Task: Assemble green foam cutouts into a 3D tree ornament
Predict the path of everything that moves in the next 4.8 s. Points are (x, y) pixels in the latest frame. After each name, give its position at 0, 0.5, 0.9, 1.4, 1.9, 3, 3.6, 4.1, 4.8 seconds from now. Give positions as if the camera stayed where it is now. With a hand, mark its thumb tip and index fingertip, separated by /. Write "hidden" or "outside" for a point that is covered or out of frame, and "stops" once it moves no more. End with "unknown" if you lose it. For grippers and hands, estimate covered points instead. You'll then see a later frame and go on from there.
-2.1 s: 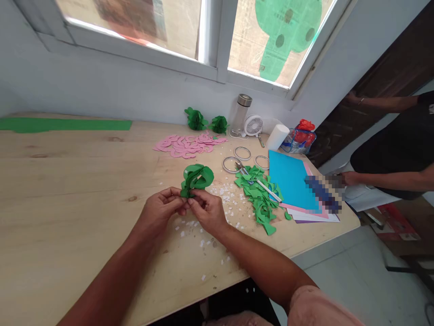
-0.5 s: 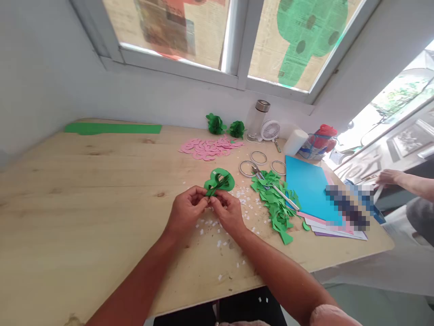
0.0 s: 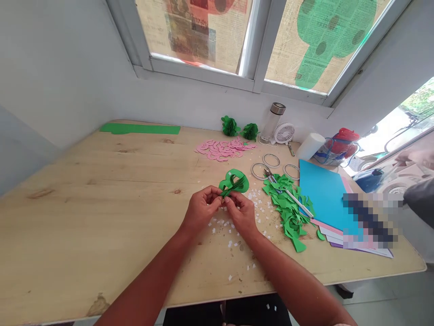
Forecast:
right hand: (226, 199)/(222, 198) (225, 200)/(222, 197) (226, 197)/(226, 201) (226, 195)/(227, 204) (230, 192)/(229, 199) (231, 191)/(228, 196) (230, 192)/(228, 198) (232, 192)/(228, 196) (228, 194)/(228, 197)

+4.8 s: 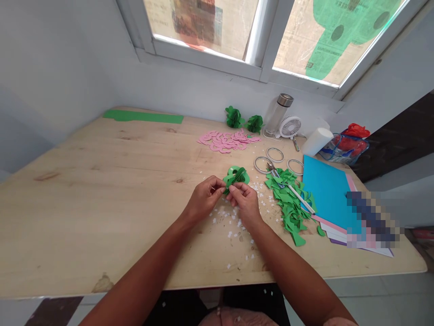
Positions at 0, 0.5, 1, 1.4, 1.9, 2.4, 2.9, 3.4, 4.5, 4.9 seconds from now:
left hand: (226, 189)/(226, 193) (226, 190)/(226, 191) (227, 188)/(226, 193) (227, 188)/(229, 191) (232, 188)/(231, 191) (230, 191)/(227, 194) (231, 192)/(229, 196) (230, 192)/(228, 195) (205, 190)/(204, 189) (223, 192)/(220, 181)

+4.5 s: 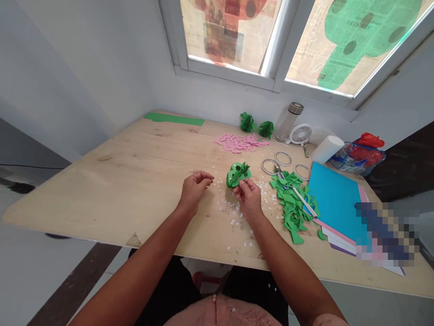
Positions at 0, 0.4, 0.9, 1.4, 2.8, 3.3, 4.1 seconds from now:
left hand: (214, 180)/(213, 179) (228, 182)/(228, 174) (225, 184)/(224, 176) (228, 187)/(231, 181) (226, 185)/(219, 170) (227, 188)/(221, 182) (226, 188)/(228, 186)
right hand: (239, 181)/(238, 184) (236, 183)/(234, 185) (235, 183)/(232, 187) (233, 184)/(231, 185) (227, 190)/(227, 190) (228, 190)/(229, 189) (229, 189)/(231, 188)

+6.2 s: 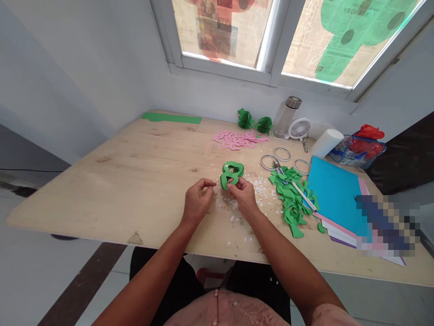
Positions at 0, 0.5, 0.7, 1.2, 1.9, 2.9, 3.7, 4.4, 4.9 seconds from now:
green foam tree ornament: (232, 174) (230, 174) (227, 175) (226, 175) (224, 176) (222, 178) (217, 180) stops
left hand: (211, 189)/(216, 188) (215, 181)/(213, 179) (214, 177)/(213, 173) (203, 174)/(203, 176) (211, 175)/(209, 171) (217, 181)/(216, 165) (216, 184)/(211, 167) (219, 188)/(210, 169) (224, 182)/(207, 168)
right hand: (227, 185)/(229, 184) (226, 186)/(227, 185) (223, 189)/(224, 187) (222, 189)/(223, 188) (221, 190)/(223, 189) (219, 193)/(221, 194) (216, 195)/(222, 195) (220, 194)/(223, 200) (221, 195)/(222, 198)

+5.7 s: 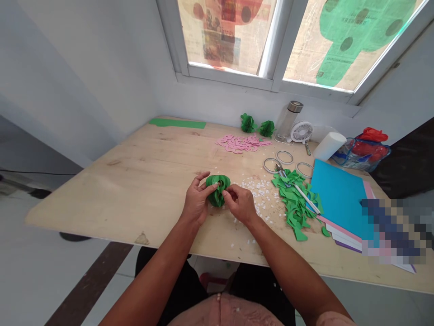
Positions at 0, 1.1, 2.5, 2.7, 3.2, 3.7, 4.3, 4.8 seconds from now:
green foam tree ornament: (218, 189) (217, 197) (217, 214) (221, 218) (220, 221) (226, 223) (225, 217) (224, 220)
left hand: (221, 186)/(210, 173) (224, 194)/(215, 176) (216, 221)/(221, 195) (219, 229)/(226, 200) (216, 230)/(224, 199) (221, 233)/(231, 200) (221, 225)/(231, 197) (225, 219)/(221, 187)
right hand: (223, 194)/(225, 197) (224, 192)/(219, 190) (226, 216)/(228, 224) (229, 223)/(230, 232) (227, 224)/(229, 232) (233, 226)/(234, 236) (230, 222)/(232, 231) (240, 212)/(237, 215)

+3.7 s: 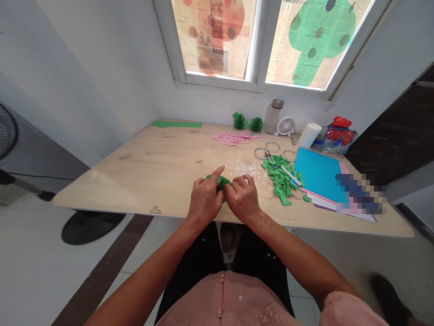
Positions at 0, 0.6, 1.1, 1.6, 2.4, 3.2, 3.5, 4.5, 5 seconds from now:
green foam tree ornament: (222, 185) (221, 182) (220, 185) (221, 183) (223, 184) (224, 191) stops
left hand: (218, 192)/(224, 167) (218, 187)/(224, 166) (220, 182)/(217, 162) (219, 176)/(216, 163) (218, 176)/(221, 166) (226, 188)/(226, 166) (229, 188)/(228, 167) (228, 196)/(237, 180) (227, 188)/(233, 177)
right hand: (227, 187)/(229, 196) (225, 186)/(227, 194) (233, 179)/(231, 182) (244, 178)/(240, 180) (230, 181)/(228, 171) (229, 185)/(224, 174) (228, 186)/(226, 181) (230, 190)/(231, 191) (231, 188)/(231, 187)

